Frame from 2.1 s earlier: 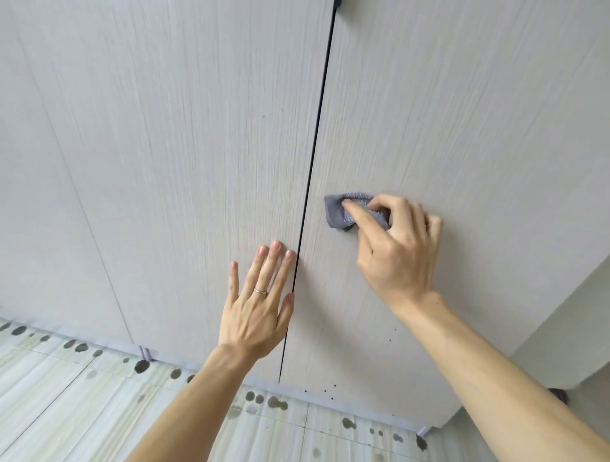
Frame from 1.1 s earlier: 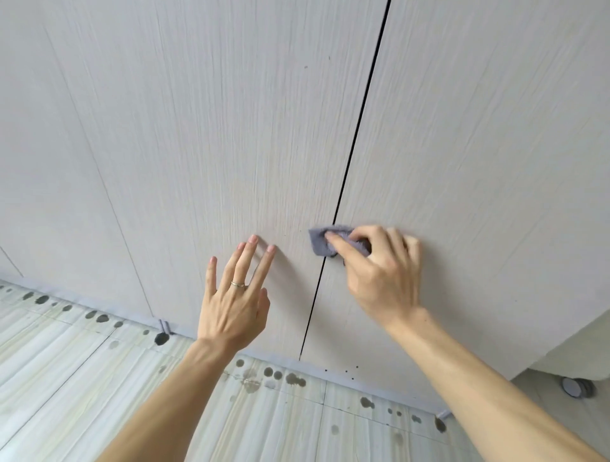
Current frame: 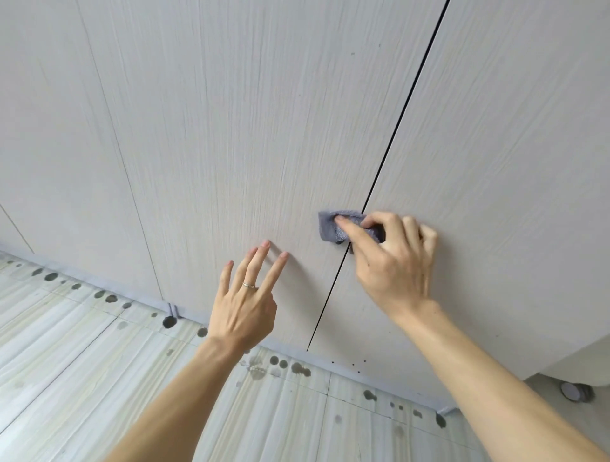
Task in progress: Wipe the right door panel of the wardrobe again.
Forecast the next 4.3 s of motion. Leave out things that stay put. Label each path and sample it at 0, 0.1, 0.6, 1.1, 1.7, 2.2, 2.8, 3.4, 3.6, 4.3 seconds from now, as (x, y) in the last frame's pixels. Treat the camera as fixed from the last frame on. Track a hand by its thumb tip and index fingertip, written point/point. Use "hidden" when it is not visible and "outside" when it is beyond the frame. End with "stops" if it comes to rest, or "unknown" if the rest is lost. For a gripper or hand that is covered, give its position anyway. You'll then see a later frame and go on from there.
small gray-purple towel: (347, 228) (359, 230) (353, 24) (255, 241) (368, 133) (547, 203) (422, 335) (492, 348) (476, 358) (406, 327)
left hand: (261, 299)/(277, 252) (271, 307)/(288, 258) (242, 242)/(240, 189) (219, 285)/(219, 224) (301, 181)/(315, 117) (380, 227)/(383, 171) (381, 219)/(375, 171) (382, 221)/(367, 173) (377, 219)/(363, 170) (372, 256)/(359, 210)
right hand: (367, 228)/(348, 214) (376, 232)/(361, 216) (378, 49)/outside (274, 232)/(262, 230) (393, 137)/(364, 114) (567, 222)/(558, 194) (444, 359)/(425, 337) (500, 364)/(495, 341) (481, 375)/(475, 352) (419, 339)/(407, 322)

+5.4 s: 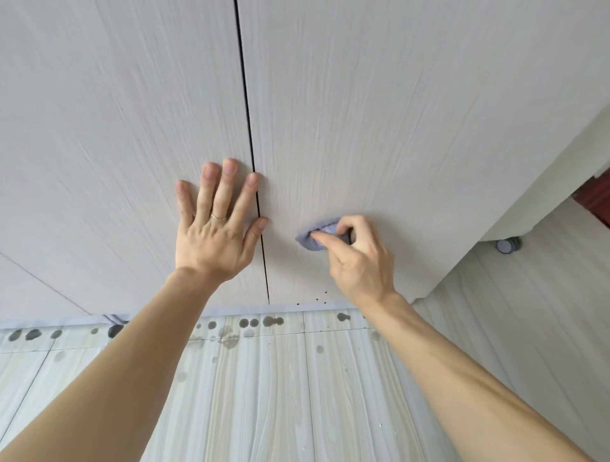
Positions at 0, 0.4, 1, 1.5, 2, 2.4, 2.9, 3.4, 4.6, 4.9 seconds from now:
small gray-purple towel: (319, 236) (419, 260) (366, 280) (325, 277) (337, 274) (417, 262) (359, 265) (422, 292) (317, 302) (348, 299)
left hand: (262, 216)/(247, 172) (311, 221)/(243, 173) (310, 226)/(241, 175) (311, 228)/(247, 175) (301, 237)/(257, 179) (298, 238)/(258, 180) (298, 241)/(255, 180) (298, 237)/(251, 189) (297, 240)/(261, 190) (296, 239)/(259, 191)
right hand: (332, 242)/(317, 231) (427, 271)/(415, 254) (372, 287)/(368, 272) (329, 281)/(330, 264) (340, 282)/(342, 268) (423, 269)/(425, 252) (368, 274)/(364, 258) (432, 298)/(431, 285) (326, 312)/(326, 296) (350, 309)/(353, 293)

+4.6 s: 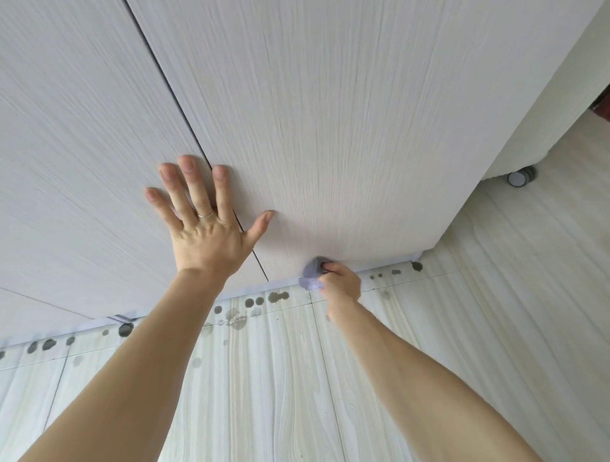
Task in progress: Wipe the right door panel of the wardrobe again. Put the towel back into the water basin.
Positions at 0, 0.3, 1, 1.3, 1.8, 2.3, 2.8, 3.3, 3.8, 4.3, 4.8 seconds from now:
small gray-purple towel: (314, 272) (345, 264) (356, 254) (271, 282) (376, 262) (386, 277) (404, 261) (370, 308) (470, 232) hidden hidden
left hand: (272, 212)/(210, 162) (271, 211)/(208, 164) (270, 211)/(209, 166) (271, 211)/(209, 166) (269, 210)/(202, 169) (323, 255)/(364, 203) (321, 250)/(364, 205) (310, 254)/(363, 203) (371, 282)/(360, 256) unknown
right hand: (325, 281)/(321, 265) (350, 274)/(350, 258) (361, 261)/(363, 246) (277, 293)/(276, 276) (380, 272)/(382, 255) (392, 281)/(391, 275) (403, 266)/(403, 261) (383, 306)/(374, 308) (496, 216)/(472, 230) unknown

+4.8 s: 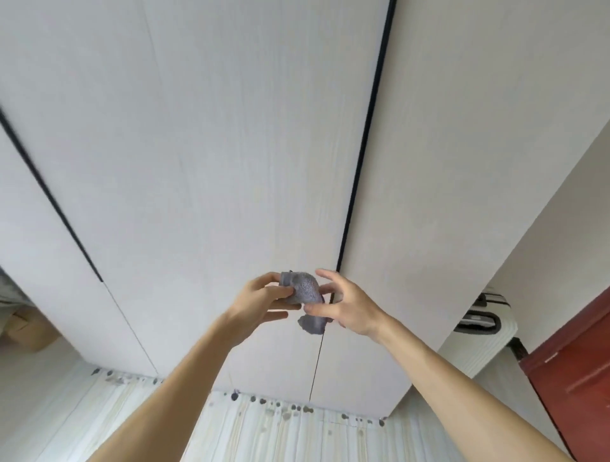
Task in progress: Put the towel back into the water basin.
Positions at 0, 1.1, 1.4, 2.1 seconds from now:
small gray-purple towel: (305, 297) outside outside outside
left hand: (289, 293)/(294, 292) outside outside outside
right hand: (305, 308)/(312, 276) outside outside outside

